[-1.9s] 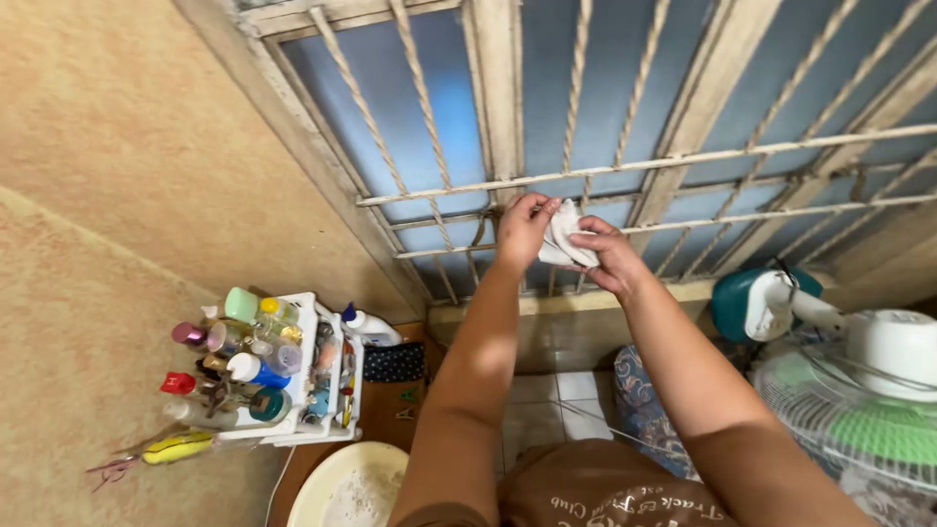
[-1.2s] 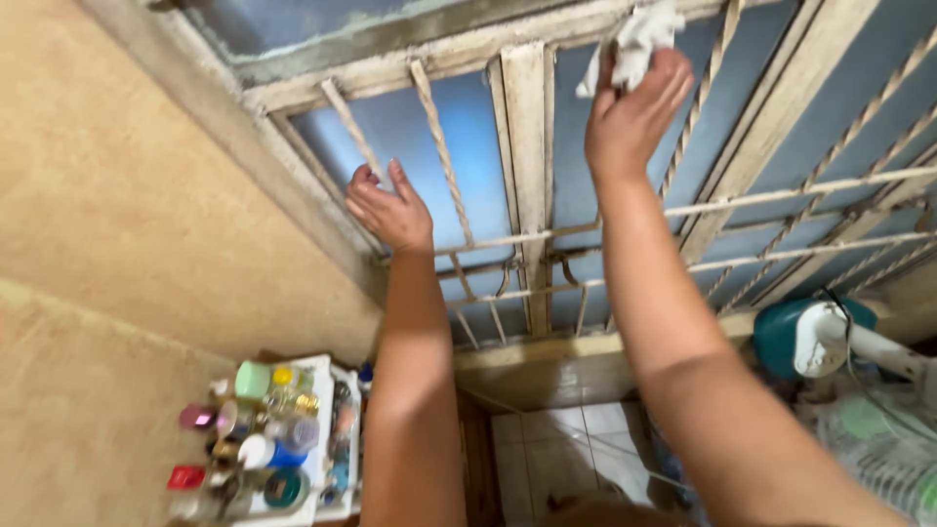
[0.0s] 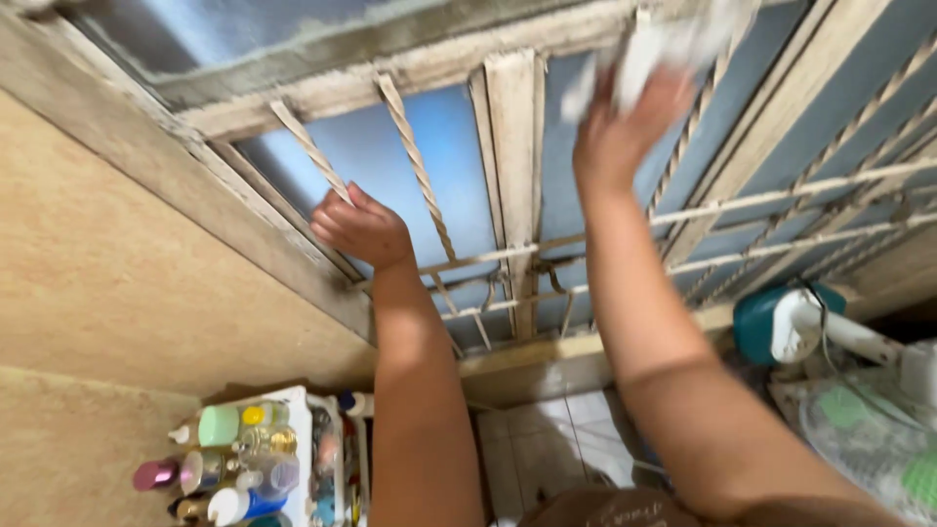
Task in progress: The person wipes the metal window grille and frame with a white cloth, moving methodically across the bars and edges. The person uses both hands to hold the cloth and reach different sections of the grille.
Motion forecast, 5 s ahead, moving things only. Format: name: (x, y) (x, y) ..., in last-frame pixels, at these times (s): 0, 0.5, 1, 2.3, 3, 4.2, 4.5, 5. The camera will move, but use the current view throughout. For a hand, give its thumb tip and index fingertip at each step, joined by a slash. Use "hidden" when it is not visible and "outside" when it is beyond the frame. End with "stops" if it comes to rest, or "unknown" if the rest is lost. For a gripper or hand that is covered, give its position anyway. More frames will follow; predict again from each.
white cloth: (651, 56) (646, 39) (654, 37) (613, 207) (660, 77) (737, 104) (760, 36) (771, 49)
left hand: (353, 188)/(338, 191) (352, 190)/(340, 192) (349, 188)/(336, 190) (349, 195)/(335, 197) (356, 194)/(341, 197) (557, 155)/(543, 126) stops
right hand: (598, 69)/(659, 62) (613, 39)/(666, 34) (634, 47)/(669, 39) (595, 201)/(621, 199) (630, 73)/(681, 57) (702, 119)/(723, 105) (699, 45)/(797, 55) (699, 44)/(746, 23)

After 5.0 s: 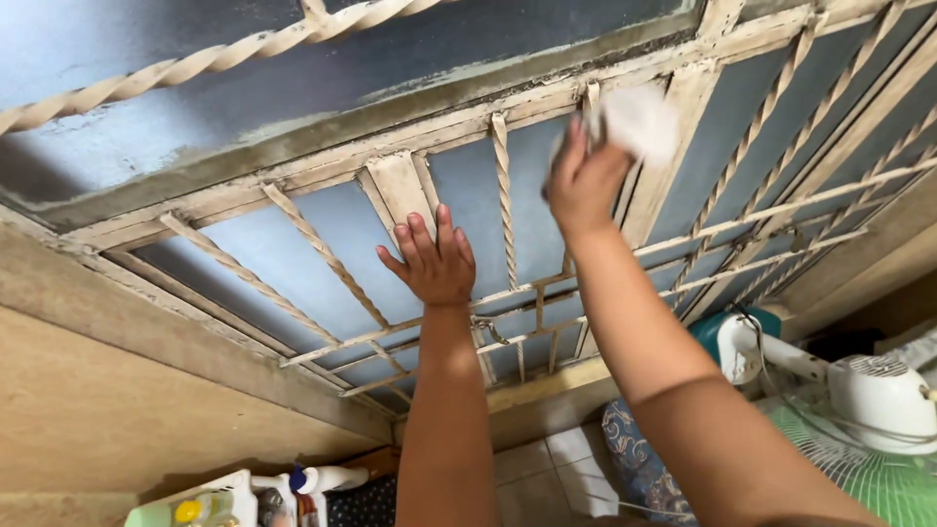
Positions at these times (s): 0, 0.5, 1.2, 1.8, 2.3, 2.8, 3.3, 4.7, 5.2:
white cloth: (632, 124) (630, 96) (616, 209) (593, 247) (598, 262) (590, 246) (590, 246) (614, 183) (578, 289)
left hand: (460, 233)/(444, 207) (457, 234)/(440, 209) (454, 237)/(439, 212) (457, 240)/(443, 213) (454, 237)/(442, 212) (453, 240)/(441, 215) (451, 241)/(441, 216) (449, 237)/(442, 214) (476, 267)/(458, 237)
right hand: (573, 122)/(607, 104) (558, 99)/(601, 85) (556, 219)/(584, 216) (559, 247)/(584, 253) (556, 256)/(576, 266) (557, 260)/(584, 250) (557, 245)/(592, 244) (573, 190)/(597, 179) (577, 297)/(597, 285)

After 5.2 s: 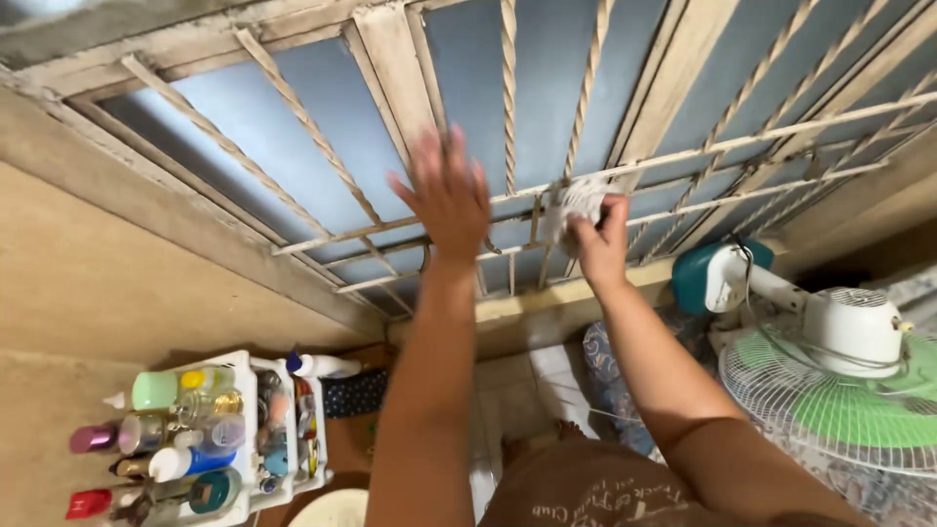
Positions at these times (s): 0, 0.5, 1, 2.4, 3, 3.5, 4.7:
white cloth: (578, 205) (545, 260) (714, 91) (664, 96) (645, 151) (631, 132) (621, 138)
left hand: (475, 164)/(458, 128) (534, 220)/(516, 223) (602, 104)/(592, 66) (602, 45)/outside (608, 45)/outside (607, 48)/outside (602, 53)/outside
right hand: (576, 214)/(598, 203) (564, 260)/(575, 220) (693, 115)/(764, 65) (635, 121)/(642, 94) (614, 190)/(623, 155) (630, 147)/(644, 124) (610, 147)/(625, 125)

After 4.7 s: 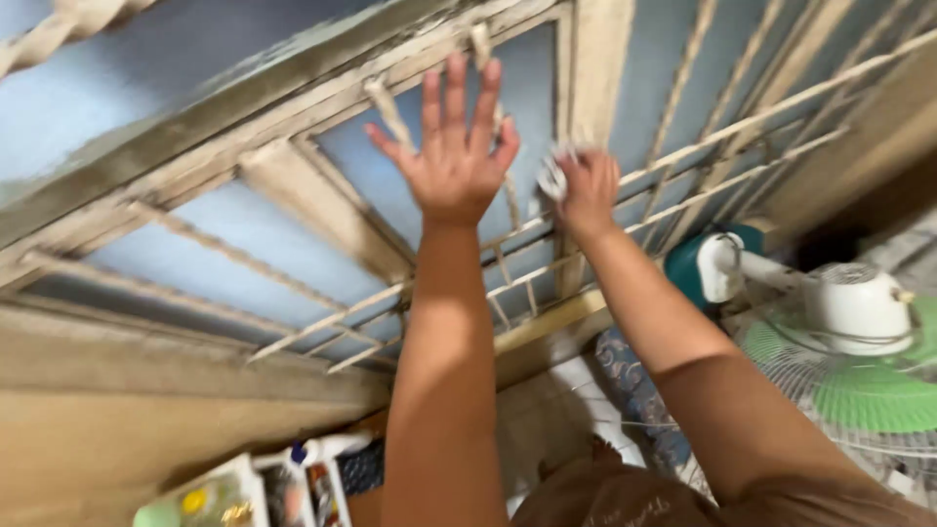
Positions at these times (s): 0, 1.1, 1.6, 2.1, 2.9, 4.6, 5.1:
white cloth: (559, 170) (602, 139) (600, 107) (594, 62) (612, 52) (650, 12) (591, 226)
left hand: (504, 111)/(492, 62) (495, 114)/(488, 66) (499, 116)/(491, 69) (498, 116)/(492, 68) (494, 119)/(488, 71) (505, 122)/(503, 70) (562, 195)/(545, 131)
right hand: (551, 180)/(559, 157) (568, 175)/(591, 136) (566, 136)/(588, 96) (563, 139)/(565, 104) (655, 81)/(608, 59) (580, 67)/(605, 10) (615, 226)/(612, 199)

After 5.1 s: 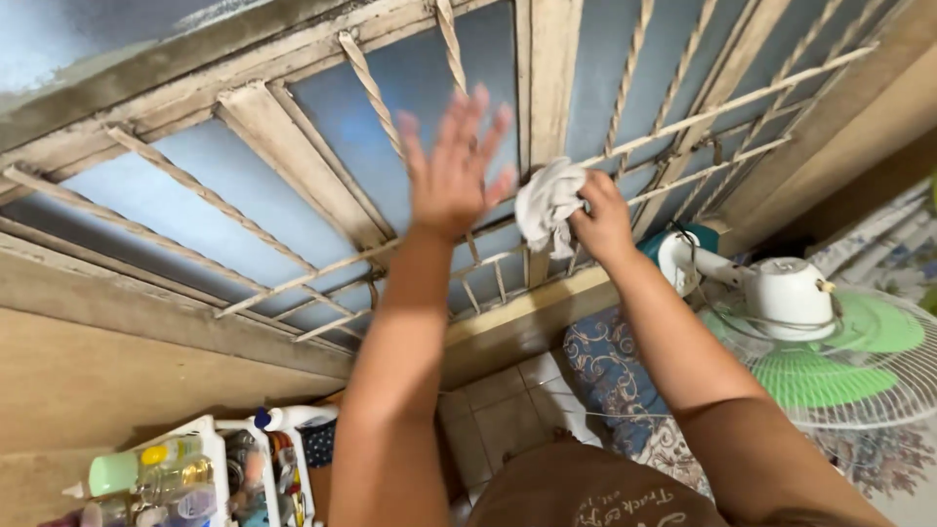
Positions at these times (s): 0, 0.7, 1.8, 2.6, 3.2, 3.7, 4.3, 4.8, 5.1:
white cloth: (548, 202) (554, 227) (552, 273) (560, 244) (578, 244) (610, 214) outside (671, 3) (636, 124)
left hand: (515, 163)/(502, 102) (542, 210)/(550, 185) (500, 178)/(504, 176) (527, 185)/(528, 183) (547, 219)/(554, 226) (602, 151)/(583, 113) (507, 35)/outside (515, 46)/(543, 1) (513, 44)/outside
right hand: (569, 202)/(567, 177) (552, 286)/(573, 225) (604, 247)/(607, 248) (569, 231)/(569, 209) (574, 202)/(584, 197) (631, 189)/(618, 183) outside (628, 45)/(681, 8) (611, 132)/(652, 105)

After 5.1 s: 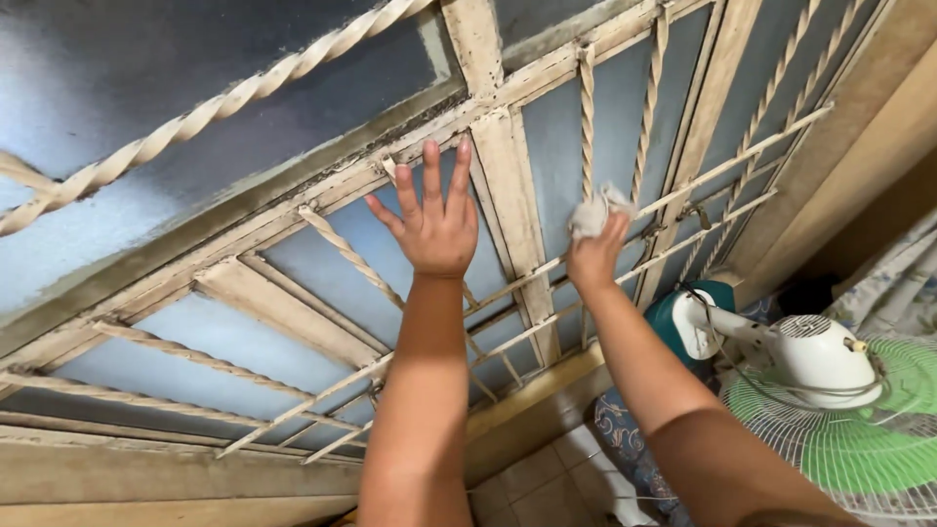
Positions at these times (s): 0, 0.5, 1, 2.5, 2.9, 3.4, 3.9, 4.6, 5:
white cloth: (599, 212) (602, 204) (608, 151) (605, 116) (607, 110) (607, 74) (612, 110) (617, 104) (615, 123)
right hand: (577, 221)/(609, 196) (579, 221)/(609, 197) (582, 177)/(616, 144) (590, 133)/(598, 116) (583, 130)/(604, 108) (583, 74)/(592, 63) (593, 112)/(606, 88) (606, 101)/(615, 83) (598, 132)/(624, 106)

